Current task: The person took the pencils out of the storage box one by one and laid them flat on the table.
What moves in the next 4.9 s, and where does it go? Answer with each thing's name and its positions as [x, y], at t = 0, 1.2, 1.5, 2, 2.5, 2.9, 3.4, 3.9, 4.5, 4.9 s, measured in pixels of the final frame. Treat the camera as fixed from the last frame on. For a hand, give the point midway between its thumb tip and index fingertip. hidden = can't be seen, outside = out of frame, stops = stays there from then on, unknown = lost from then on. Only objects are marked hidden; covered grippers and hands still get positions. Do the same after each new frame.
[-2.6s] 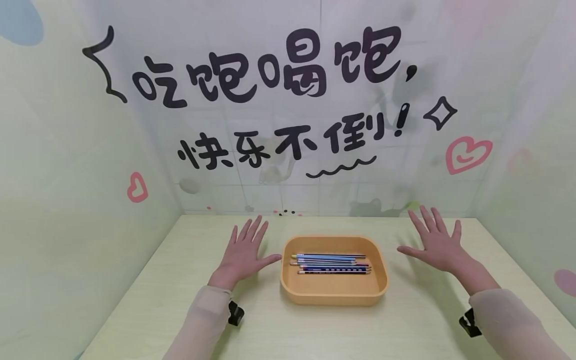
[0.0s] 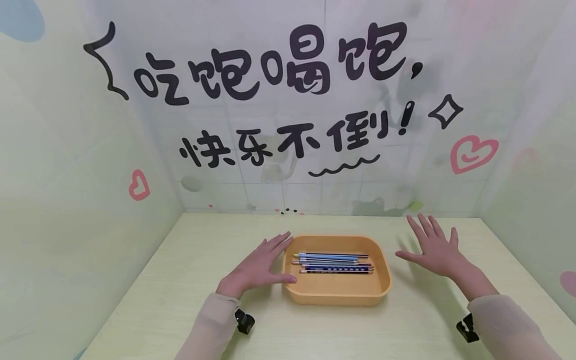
right hand: [393, 234] [382, 235] [375, 236] [362, 237] [344, 241] [334, 245] [326, 256] [324, 265] [323, 270] [323, 274]

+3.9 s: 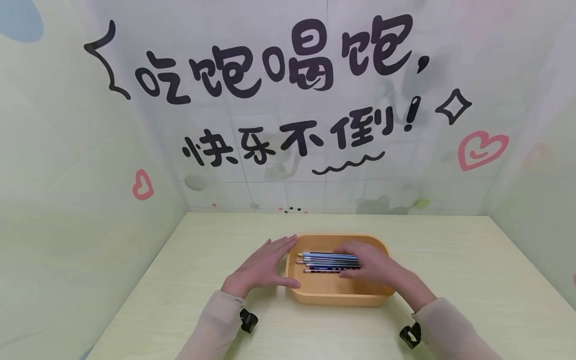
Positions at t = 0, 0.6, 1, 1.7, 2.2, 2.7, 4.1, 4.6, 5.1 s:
black pencil with white eraser: [340, 272] [340, 272] [340, 272] [340, 272] [342, 276] [342, 276] [349, 259] [362, 248] [383, 246]
right hand: [328, 265] [327, 269] [328, 273] [328, 274] [330, 275] [331, 276] [340, 258] [351, 249] [370, 247]

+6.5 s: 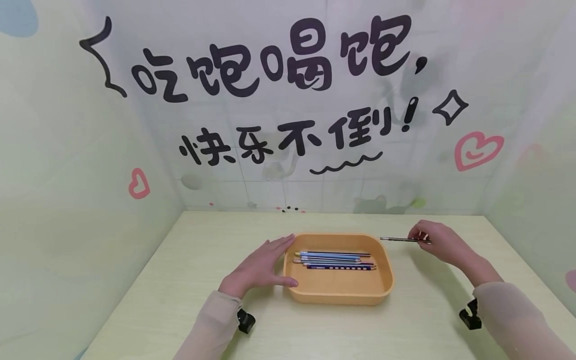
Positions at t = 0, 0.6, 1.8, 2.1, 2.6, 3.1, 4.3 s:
right hand: [405, 241] [405, 246] [412, 248] [411, 247] [408, 245] [402, 244] [381, 247]

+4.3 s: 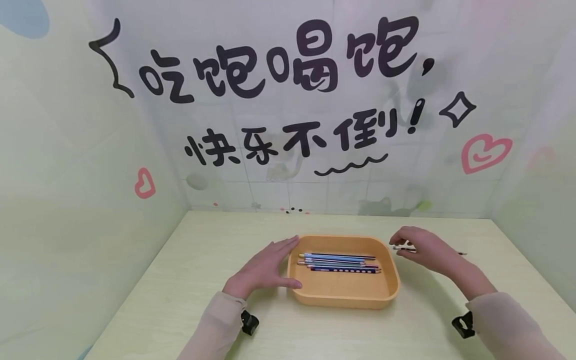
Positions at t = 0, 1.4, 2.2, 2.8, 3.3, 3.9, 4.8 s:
right hand: [386, 250] [355, 260] [340, 265] [335, 268] [332, 271] [331, 273] [333, 277]

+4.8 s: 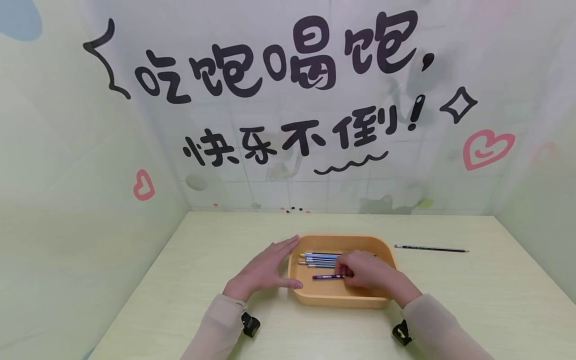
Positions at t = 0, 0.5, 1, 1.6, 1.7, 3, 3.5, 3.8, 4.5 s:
dark blue pencil with pale spots: [347, 276] [349, 275] [351, 274] [353, 273] [355, 273] [414, 263] [433, 254] [437, 250] [435, 255]
right hand: [333, 277] [336, 277] [337, 276] [341, 274] [342, 274] [400, 263] [419, 254] [423, 252] [420, 256]

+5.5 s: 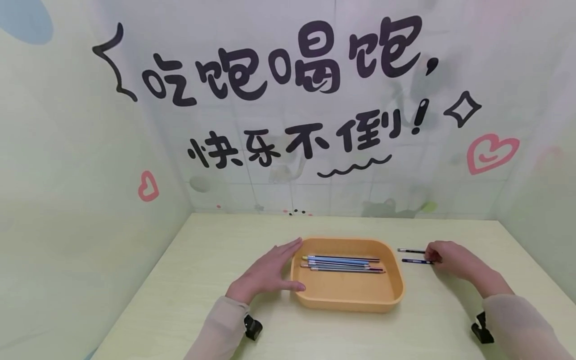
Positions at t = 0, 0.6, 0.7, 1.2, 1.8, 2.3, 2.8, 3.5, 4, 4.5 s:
right hand: [423, 263] [421, 261] [419, 260] [413, 260] [400, 259] [386, 259] [368, 263] [349, 267] [342, 271] [341, 275]

